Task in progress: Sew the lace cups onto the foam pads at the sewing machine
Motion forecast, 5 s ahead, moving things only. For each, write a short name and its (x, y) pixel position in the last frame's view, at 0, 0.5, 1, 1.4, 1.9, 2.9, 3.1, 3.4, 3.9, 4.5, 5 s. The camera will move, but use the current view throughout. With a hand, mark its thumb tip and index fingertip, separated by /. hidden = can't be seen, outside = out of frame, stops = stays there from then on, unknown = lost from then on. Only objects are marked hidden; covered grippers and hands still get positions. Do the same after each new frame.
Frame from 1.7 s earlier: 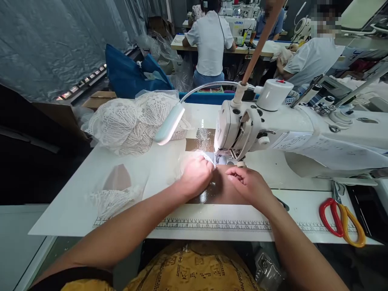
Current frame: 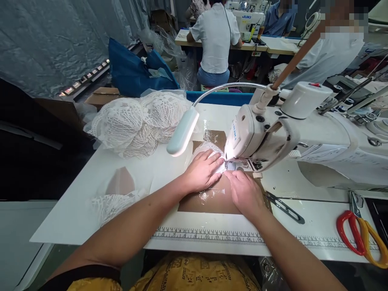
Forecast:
white lace cup with foam pad: (207, 157) (180, 183) (180, 183) (177, 185) (125, 189) stops
white lace cup with foam pad: (119, 194) (119, 194) (120, 224) (205, 265) (237, 216) (206, 252) (195, 245) (198, 247) (200, 262) (201, 251) (203, 250)
left hand: (221, 174)/(223, 162) (153, 184)/(150, 170) (80, 225)/(94, 227) (184, 215)/(187, 202) (169, 246)/(173, 210) (184, 266)/(187, 260) (178, 238)/(182, 242) (180, 241)/(189, 239) (198, 262)/(196, 258) (195, 239)/(200, 241) (199, 238)/(201, 241)
right hand: (235, 183)/(224, 173) (232, 184)/(226, 175) (221, 216)/(218, 184) (207, 261)/(198, 241) (247, 269)/(241, 264) (214, 257)/(222, 242) (219, 245)/(212, 247) (216, 253)/(220, 256) (202, 260)/(207, 259) (207, 237)/(209, 243) (206, 232)/(204, 226)

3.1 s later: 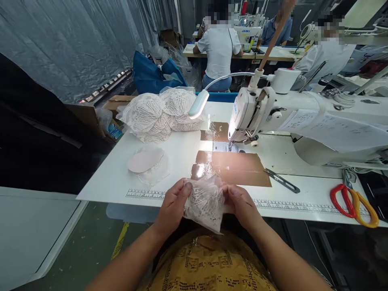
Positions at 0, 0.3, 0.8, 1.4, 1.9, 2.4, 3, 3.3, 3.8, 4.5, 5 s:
white lace cup with foam pad: (205, 204) (207, 205) (209, 216) (209, 209) (211, 208) (220, 209) (213, 206) (192, 166) (211, 159) (216, 165) (215, 156)
left hand: (193, 186)/(195, 194) (194, 187)/(201, 192) (208, 202)/(206, 204) (206, 189)/(209, 193) (209, 187)/(210, 193) (195, 181)/(203, 180) (220, 180)/(216, 188) (187, 144)/(184, 151) (228, 162)/(227, 168) (229, 158)/(225, 163) (228, 152)/(230, 151)
right hand: (224, 189)/(219, 195) (222, 194)/(225, 199) (212, 200)/(215, 202) (215, 188)/(216, 193) (214, 184)/(212, 184) (222, 182)/(223, 188) (222, 181)/(225, 187) (236, 175)/(235, 176) (242, 158)/(236, 160) (238, 164)/(231, 166) (237, 160)/(229, 157)

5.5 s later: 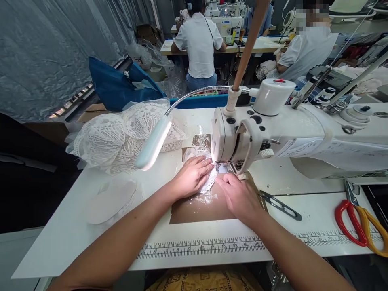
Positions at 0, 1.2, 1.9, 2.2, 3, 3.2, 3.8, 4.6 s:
white lace cup with foam pad: (201, 170) (197, 216) (205, 207) (205, 206) (199, 188) (199, 191) stops
left hand: (209, 175)/(216, 168) (208, 198)/(193, 188) (214, 198)/(217, 191) (213, 191)/(218, 181) (212, 196)/(208, 197) (209, 192)/(206, 199) (210, 195)/(208, 197) (209, 199)/(215, 198)
right hand: (231, 189)/(217, 183) (219, 198)/(217, 197) (222, 193)/(224, 193) (223, 189)/(220, 185) (230, 185)/(224, 184) (231, 187)/(225, 185) (231, 189)/(225, 186) (232, 200)/(223, 200)

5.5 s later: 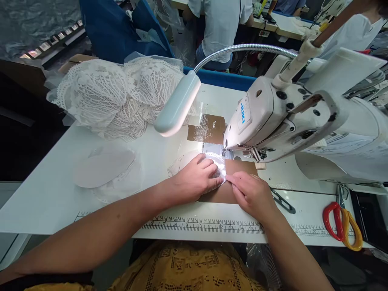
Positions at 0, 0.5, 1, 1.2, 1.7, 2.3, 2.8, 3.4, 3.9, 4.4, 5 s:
white lace cup with foam pad: (201, 170) (201, 170) (201, 170) (201, 168) (204, 152) (203, 147) (200, 145) (204, 174) (204, 174) (204, 167) (204, 167)
left hand: (213, 182)/(225, 179) (212, 182)/(224, 174) (208, 181)/(222, 171) (207, 177)/(222, 169) (207, 161)/(222, 156) (210, 157)/(223, 156) (207, 155)/(221, 151) (214, 173)/(214, 171) (214, 171)/(219, 167) (214, 168)/(217, 165) (212, 170)/(222, 166)
right hand: (237, 184)/(226, 179) (234, 183)/(224, 180) (233, 182)/(225, 180) (232, 180)/(224, 179) (232, 173)/(222, 168) (232, 171)/(221, 160) (234, 172)/(220, 160) (236, 171)/(225, 165) (232, 172)/(222, 166) (229, 185)/(218, 183) (233, 173)/(221, 165)

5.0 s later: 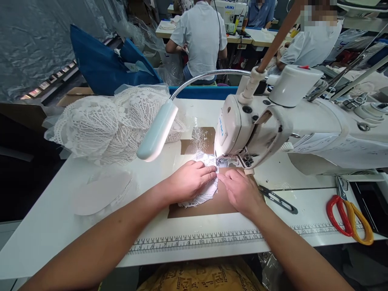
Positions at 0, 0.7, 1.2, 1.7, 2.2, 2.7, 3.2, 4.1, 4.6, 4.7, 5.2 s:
white lace cup with foam pad: (200, 179) (202, 173) (199, 166) stops
left hand: (208, 181)/(218, 176) (209, 178)/(218, 171) (210, 173)/(216, 167) (210, 186)/(215, 176) (211, 184)/(218, 173) (204, 187)/(208, 184) (204, 188)/(213, 185) (213, 182)/(210, 183) (212, 177)/(208, 181) (212, 178)/(210, 181) (213, 185)/(215, 183)
right hand: (229, 182)/(217, 175) (228, 178)/(218, 172) (228, 179)/(216, 172) (228, 178)/(218, 171) (229, 180)/(217, 170) (227, 177)/(220, 171) (220, 179)/(217, 182) (224, 185)/(217, 182) (225, 187)/(217, 184) stops

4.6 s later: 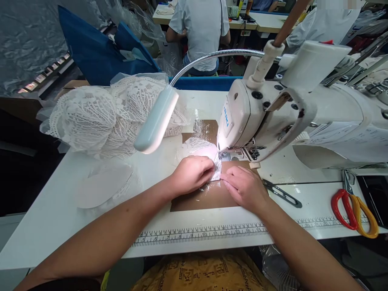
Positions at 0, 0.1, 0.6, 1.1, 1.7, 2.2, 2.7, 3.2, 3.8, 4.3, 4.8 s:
white lace cup with foam pad: (201, 158) (201, 158) (201, 158) (201, 158) (200, 157) (200, 155) (199, 153) (198, 154) (199, 153) (199, 152) (199, 148)
left hand: (214, 171)/(210, 175) (214, 172)/(212, 175) (216, 179)/(217, 177) (215, 179)/(216, 177) (215, 172)/(220, 165) (206, 176)/(218, 163) (210, 163)/(212, 166) (198, 176)/(208, 169) (212, 173)/(213, 171) (213, 175)/(217, 171) (211, 167)/(215, 160)
right hand: (228, 181)/(220, 178) (228, 181)/(219, 178) (229, 182)/(220, 180) (231, 180)/(219, 176) (230, 176)/(222, 175) (232, 170)/(222, 162) (225, 173)/(224, 163) (218, 165)/(220, 166) (227, 176)/(218, 172) (229, 176)/(219, 172) (228, 173)/(218, 163)

